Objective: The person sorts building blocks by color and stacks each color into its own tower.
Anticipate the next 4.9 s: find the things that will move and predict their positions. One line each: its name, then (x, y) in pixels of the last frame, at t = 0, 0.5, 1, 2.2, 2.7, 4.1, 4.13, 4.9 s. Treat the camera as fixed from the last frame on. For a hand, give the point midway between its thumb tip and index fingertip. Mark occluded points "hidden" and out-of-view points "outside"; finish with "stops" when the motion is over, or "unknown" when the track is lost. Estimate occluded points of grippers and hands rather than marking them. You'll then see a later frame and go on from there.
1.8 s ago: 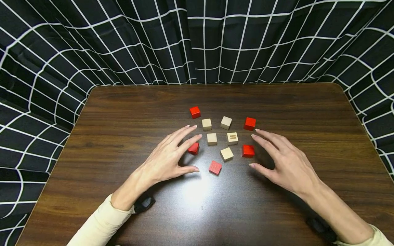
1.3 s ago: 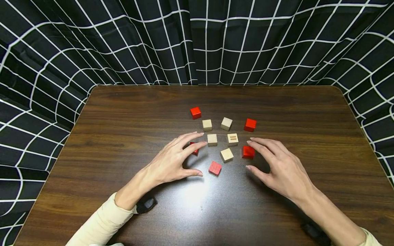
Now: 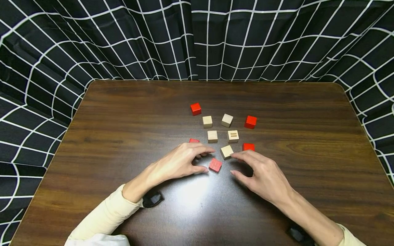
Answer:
red wooden block: (215, 165) (215, 165) (215, 165) (215, 168) (211, 167) (194, 161) (193, 161) (188, 161)
left hand: (216, 162) (215, 165) (217, 164) (216, 168) (212, 168) (193, 164) (193, 164) (188, 163)
right hand: (236, 165) (227, 169) (225, 169) (222, 171) (218, 170) (201, 164) (200, 164) (195, 163)

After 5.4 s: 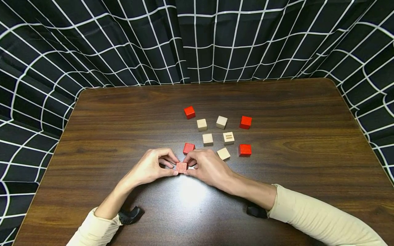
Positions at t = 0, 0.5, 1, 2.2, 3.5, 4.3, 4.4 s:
right hand: (189, 169) (188, 169) (189, 167) (194, 147) stops

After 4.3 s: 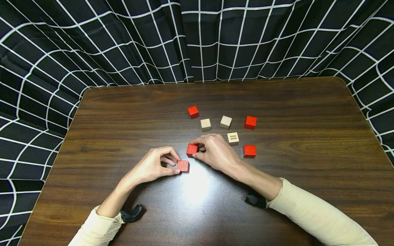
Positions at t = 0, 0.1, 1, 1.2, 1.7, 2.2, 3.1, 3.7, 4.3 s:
red wooden block: (193, 150) (193, 150) (194, 154) (194, 155) (193, 160) (193, 162) stops
right hand: (196, 149) (196, 149) (197, 155) (197, 157) (197, 162) (197, 164) stops

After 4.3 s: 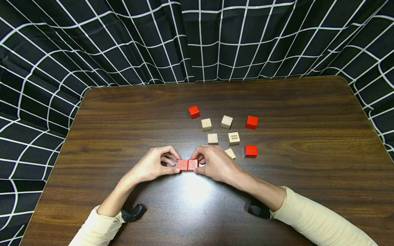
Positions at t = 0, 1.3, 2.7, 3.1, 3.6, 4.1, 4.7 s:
right hand: (197, 166) (198, 160) (216, 151) (227, 148) (237, 145) (250, 144) (255, 145)

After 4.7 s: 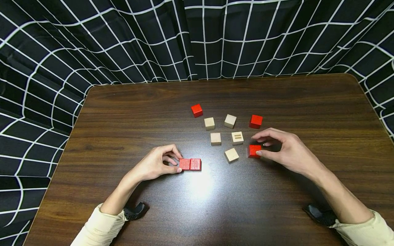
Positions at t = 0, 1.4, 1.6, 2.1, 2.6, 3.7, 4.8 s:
red wooden block: (254, 151) (255, 150) (254, 149) (252, 143) (247, 141) (226, 148) (205, 151)
right hand: (259, 146) (259, 151) (258, 150) (256, 144) (252, 143) (230, 150) (209, 153)

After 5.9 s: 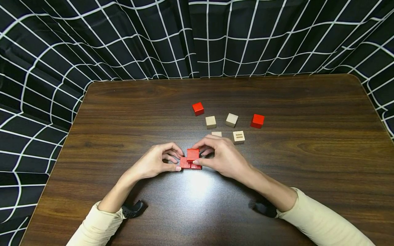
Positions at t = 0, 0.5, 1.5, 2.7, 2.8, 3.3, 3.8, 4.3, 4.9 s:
red wooden block: (193, 155) (190, 156) (184, 158) stops
right hand: (198, 157) (194, 158) (189, 161) (189, 163) (190, 162) (198, 153) (206, 145) (219, 135) (232, 129)

